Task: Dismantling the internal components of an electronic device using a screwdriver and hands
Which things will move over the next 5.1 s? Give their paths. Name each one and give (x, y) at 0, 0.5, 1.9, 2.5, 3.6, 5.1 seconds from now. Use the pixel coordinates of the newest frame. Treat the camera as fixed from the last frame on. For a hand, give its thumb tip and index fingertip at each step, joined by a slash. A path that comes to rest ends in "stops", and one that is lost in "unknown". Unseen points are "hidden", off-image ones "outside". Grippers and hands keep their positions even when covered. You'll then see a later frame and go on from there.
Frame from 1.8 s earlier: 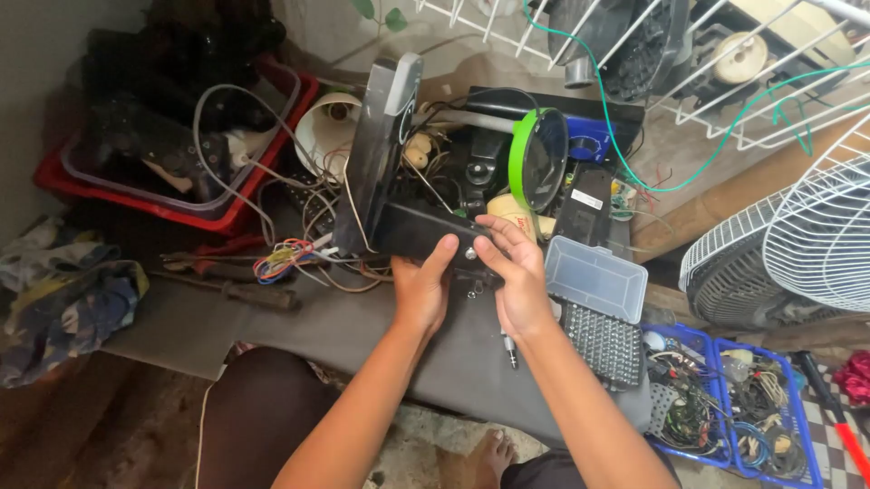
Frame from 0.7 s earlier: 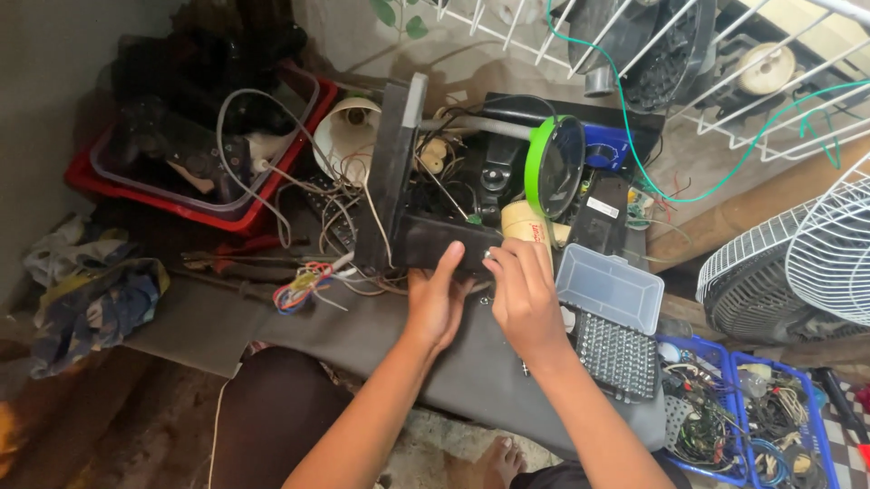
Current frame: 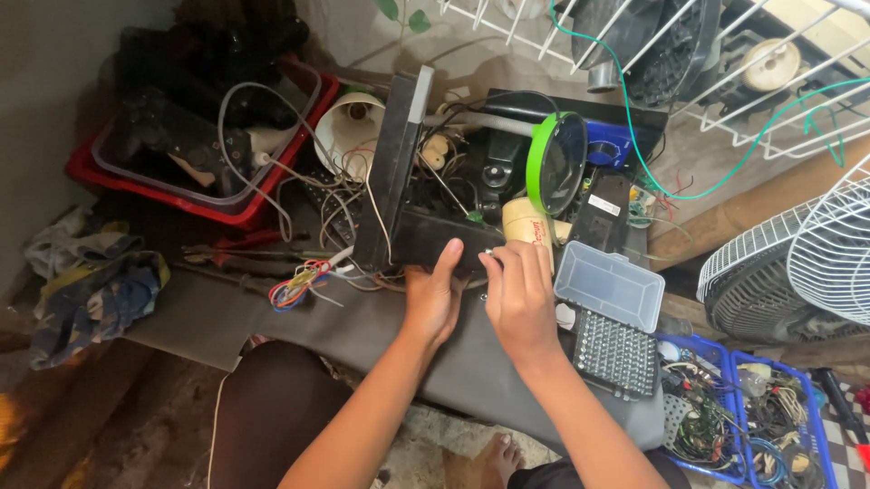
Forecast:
black electronic device with bracket and colored wires: (398, 212) (397, 213) (354, 206) (378, 203) (371, 202) (391, 211)
long screwdriver with green and black handle: (473, 215) (473, 215) (510, 226) (647, 265) (712, 330) (695, 282)
left hand: (462, 236)/(443, 224) (463, 241)/(445, 227) (422, 227)/(395, 221) (433, 236)/(420, 223) (414, 229)/(413, 228) (430, 241)/(420, 226)
right hand: (484, 252)/(493, 254) (479, 256)/(501, 260) (501, 240)/(512, 223) (668, 298)/(697, 262) (778, 358)/(831, 347) (744, 289)/(753, 267)

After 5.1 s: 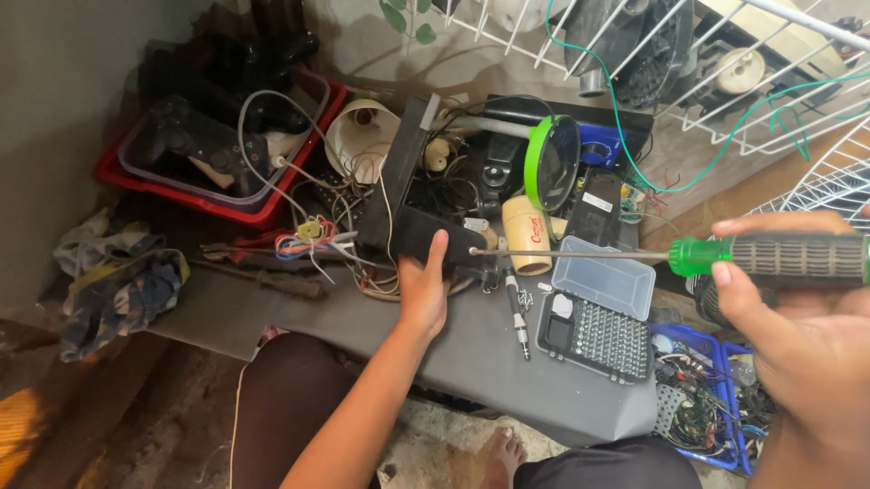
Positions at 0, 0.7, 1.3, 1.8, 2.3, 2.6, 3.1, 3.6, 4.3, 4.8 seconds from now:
black electronic device with bracket and colored wires: (401, 206) (414, 205) (413, 201) stops
long screwdriver with green and black handle: (680, 257) (650, 215) (653, 207) (651, 197) (638, 197) (634, 194) (627, 183) (630, 170) (640, 174) (632, 172)
left hand: (438, 234)/(427, 221) (455, 251)/(439, 271) (468, 243)/(484, 218) (483, 244)/(497, 246) (482, 246)/(495, 249) (445, 253)/(505, 241) (478, 249)/(497, 244) (478, 247)/(497, 241) (456, 250)/(497, 240) (447, 249)/(487, 248)
right hand: (722, 261)/(729, 242) (683, 217)/(790, 158) (692, 210)/(783, 153) (689, 198)/(778, 134) (701, 144)/(752, 131) (700, 171)/(778, 100) (684, 170)/(784, 50) (704, 146)/(753, 56) (688, 131)/(765, 67) (678, 148)/(777, 43)

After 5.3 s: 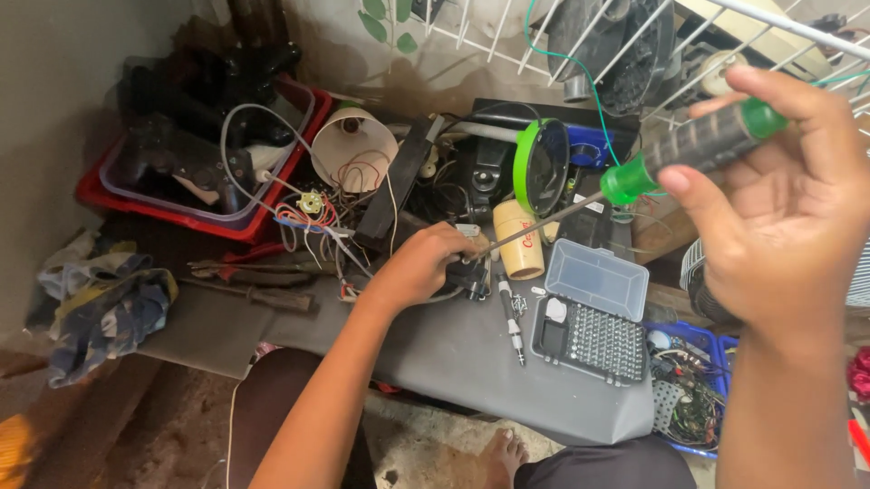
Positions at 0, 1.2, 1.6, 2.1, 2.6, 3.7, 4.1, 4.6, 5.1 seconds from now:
long screwdriver with green and black handle: (613, 189) (629, 193) (652, 200) (696, 234) (568, 218) (472, 225) stops
left hand: (440, 258)/(480, 253) (453, 263)/(481, 254) (455, 263)/(470, 258) (455, 263)/(470, 259) (466, 260)/(473, 265) (458, 286)/(446, 305) (448, 250)/(432, 257) (456, 256)/(433, 233) (459, 261)/(440, 242)
right hand: (663, 167)/(738, 84) (633, 181)/(731, 84) (688, 195)/(793, 109) (735, 220)/(792, 206) (572, 229)/(650, 250) (463, 270)/(466, 254) (466, 263)/(469, 255) (468, 268)/(486, 258) (473, 260)/(481, 258)

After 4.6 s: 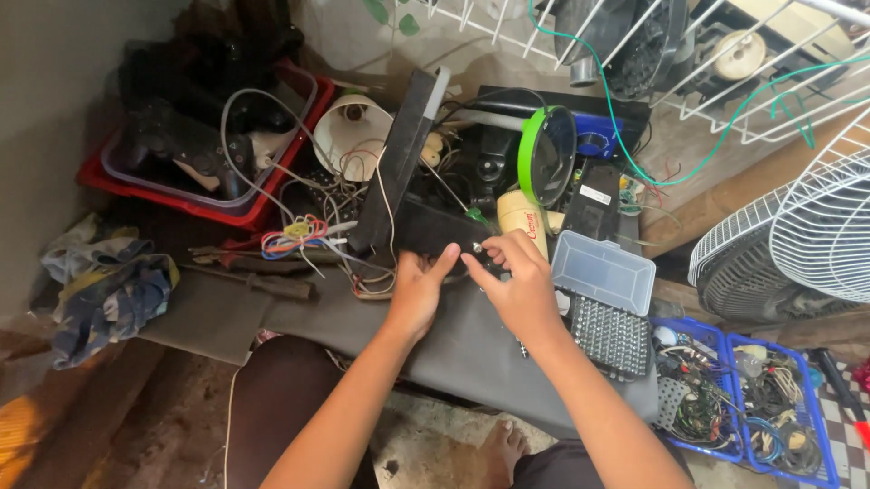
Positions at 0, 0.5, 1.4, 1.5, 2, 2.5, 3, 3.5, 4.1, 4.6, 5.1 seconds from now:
left hand: (456, 246)/(433, 223) (459, 252)/(440, 232) (466, 253)/(443, 230) (471, 249)/(447, 225) (472, 246)/(452, 230) (476, 250)/(449, 226) (477, 250)/(450, 243) (482, 240)/(460, 247) (475, 254)/(449, 240) (482, 252)/(447, 242) (476, 257)/(449, 245)
right hand: (468, 258)/(486, 248) (473, 250)/(480, 248) (480, 249)/(494, 265) (474, 248)/(495, 266) (480, 250)/(492, 265) (477, 242)/(487, 260) (484, 231)/(486, 259) (475, 243)/(497, 256) (482, 253)/(495, 257) (485, 239)/(491, 275) (477, 245)/(494, 267)

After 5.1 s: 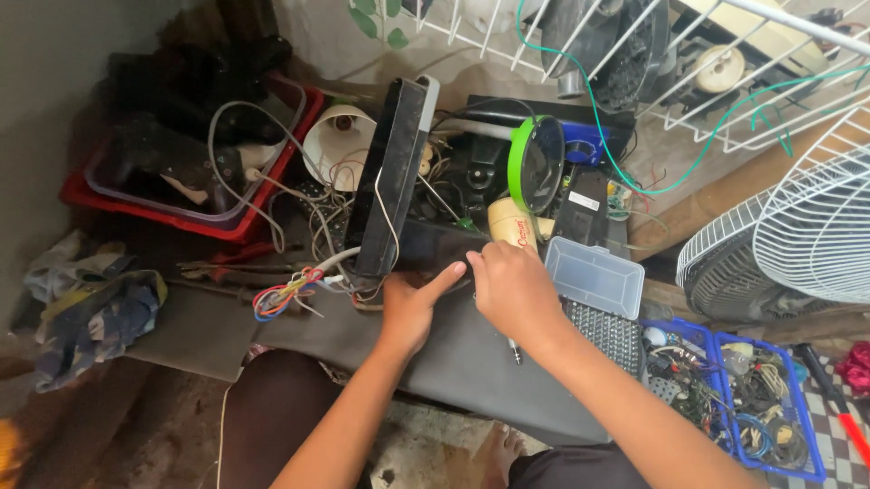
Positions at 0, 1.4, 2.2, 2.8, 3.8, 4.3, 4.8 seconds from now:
right hand: (469, 254)/(487, 275) (537, 265)/(510, 240) (475, 254)/(487, 279) (483, 259)/(479, 293) (477, 257)/(475, 284) (476, 252)/(477, 291) (488, 278)/(495, 286)

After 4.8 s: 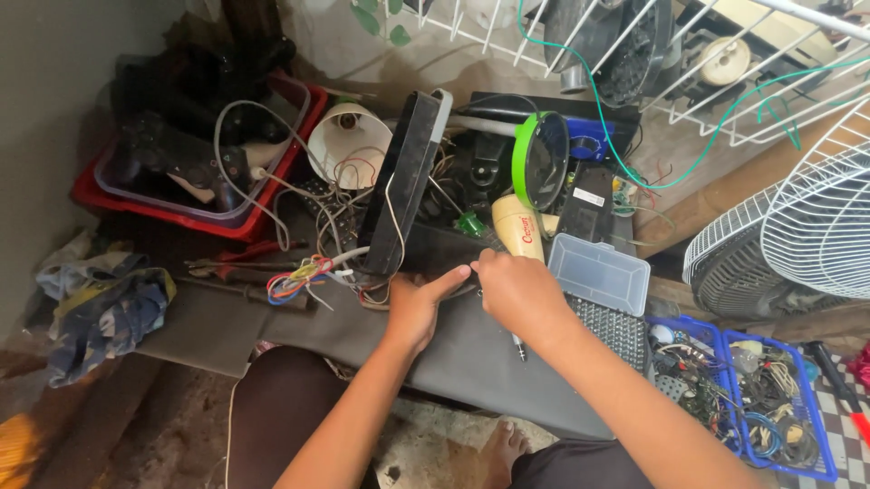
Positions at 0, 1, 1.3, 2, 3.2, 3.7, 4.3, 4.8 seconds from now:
right hand: (490, 273)/(498, 281) (480, 262)/(477, 288) (483, 269)/(501, 287) (479, 258)/(475, 288) (475, 263)/(477, 293) (487, 272)/(496, 279) (492, 286)/(498, 291) (477, 268)/(474, 295)

